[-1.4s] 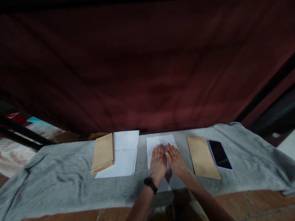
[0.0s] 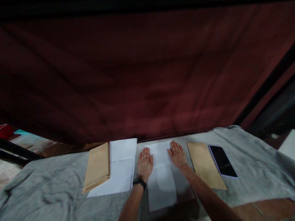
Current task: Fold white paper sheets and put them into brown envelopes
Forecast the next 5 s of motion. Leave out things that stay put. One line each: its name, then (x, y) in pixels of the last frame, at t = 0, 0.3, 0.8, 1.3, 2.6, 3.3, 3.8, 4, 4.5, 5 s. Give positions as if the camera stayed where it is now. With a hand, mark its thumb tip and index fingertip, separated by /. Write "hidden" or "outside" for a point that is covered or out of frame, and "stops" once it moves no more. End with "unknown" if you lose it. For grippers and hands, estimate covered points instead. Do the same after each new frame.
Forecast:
white paper sheet: (166, 172) (165, 170) (166, 174) (167, 189) (164, 177) stops
left hand: (150, 157)/(148, 149) (161, 179)/(161, 166) (154, 211)/(154, 191) outside/(153, 220) (161, 178)/(161, 166) (150, 179)/(147, 167) (150, 179)/(147, 167) (150, 179)/(147, 166) (169, 175)/(164, 163) (152, 176)/(149, 165)
right hand: (170, 150)/(172, 143) (169, 176)/(167, 165) (184, 195)/(184, 179) outside/(193, 206) (165, 176)/(162, 166) (174, 172)/(176, 161) (164, 176)/(164, 164) (170, 176)/(172, 163) (174, 177)/(173, 164) (170, 173)/(171, 162)

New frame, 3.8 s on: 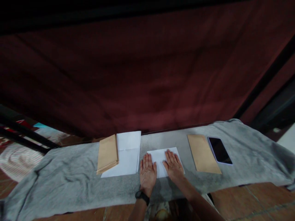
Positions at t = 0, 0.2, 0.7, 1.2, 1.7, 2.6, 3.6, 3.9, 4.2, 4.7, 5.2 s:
white paper sheet: (165, 163) (164, 162) (164, 162) (164, 162) (164, 162) (167, 166) (174, 168) (173, 170) (171, 150) (168, 170) (169, 170)
left hand: (153, 164)/(150, 154) (153, 164)/(149, 154) (169, 162)/(165, 151) (154, 162)/(152, 153) (154, 162)/(152, 153) (156, 163)/(154, 153) (161, 179)/(161, 167) (161, 167)/(161, 165) (161, 157)/(159, 156) (155, 181)/(163, 175) (155, 187)/(164, 179)
right hand: (165, 162)/(165, 153) (171, 162)/(172, 152) (174, 163)/(173, 152) (170, 160)/(172, 150) (165, 159)/(165, 150) (175, 155)/(174, 155) (189, 182)/(188, 179) (189, 181)/(187, 178) (188, 159)/(185, 156) (187, 178)/(178, 172) (189, 186)/(177, 180)

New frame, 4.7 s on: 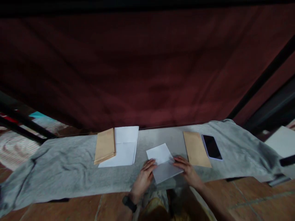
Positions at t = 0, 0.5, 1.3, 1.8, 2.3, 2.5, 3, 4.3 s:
white paper sheet: (164, 163) (164, 163) (160, 157) stops
left hand: (150, 172)/(159, 167) (151, 178)/(159, 171) (150, 163)/(149, 158) (161, 162)/(161, 153) (154, 163)/(153, 152) (151, 163)/(151, 153) (160, 161)/(158, 152) (155, 168)/(153, 158)
right hand: (180, 171)/(173, 165) (181, 178)/(171, 172) (173, 156)/(170, 151) (167, 156)/(165, 150) (165, 158)/(164, 149) (169, 157)/(167, 148) (170, 157)/(167, 149) (170, 160)/(168, 151)

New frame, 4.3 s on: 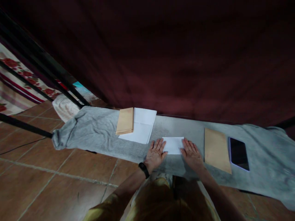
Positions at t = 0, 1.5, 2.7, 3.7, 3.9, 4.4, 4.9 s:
white paper sheet: (173, 145) (178, 149) (175, 149) (174, 148) (173, 149) (174, 150) (174, 144)
left hand: (167, 153)/(166, 143) (174, 149)/(175, 141) (179, 154)/(178, 144) (166, 150)/(167, 140) (163, 149)/(165, 140) (166, 145)/(169, 140) (170, 143)/(167, 144)
right hand: (183, 150)/(183, 141) (183, 148)/(184, 142) (185, 154)/(183, 144) (180, 152)/(181, 143) (183, 153)/(184, 144) (184, 153)/(185, 144) (177, 160)/(178, 144)

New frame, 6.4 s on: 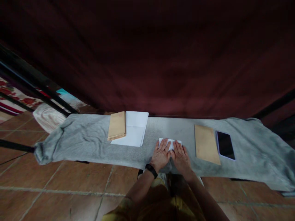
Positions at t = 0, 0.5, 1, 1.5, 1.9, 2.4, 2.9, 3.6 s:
left hand: (170, 153)/(171, 144) (171, 154)/(170, 143) (170, 153)/(170, 143) (169, 151)/(167, 141) (167, 150)/(164, 139) (167, 150)/(164, 139) (167, 150)/(163, 139) (172, 152)/(172, 142)
right hand: (173, 153)/(172, 144) (180, 152)/(181, 143) (172, 151)/(171, 142) (175, 150)/(177, 141) (179, 151)/(181, 142) (173, 155)/(174, 145) (179, 155)/(181, 146) (179, 157)/(181, 147)

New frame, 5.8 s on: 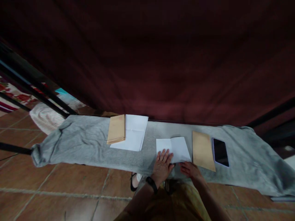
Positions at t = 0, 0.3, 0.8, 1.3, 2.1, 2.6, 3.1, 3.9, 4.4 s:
left hand: (173, 166)/(174, 155) (175, 167)/(177, 156) (174, 168)/(176, 158) (167, 162)/(171, 157) (174, 159)/(172, 148) (174, 160)/(171, 149) (175, 160)/(173, 150) (172, 150)/(171, 141) (167, 149)/(166, 141)

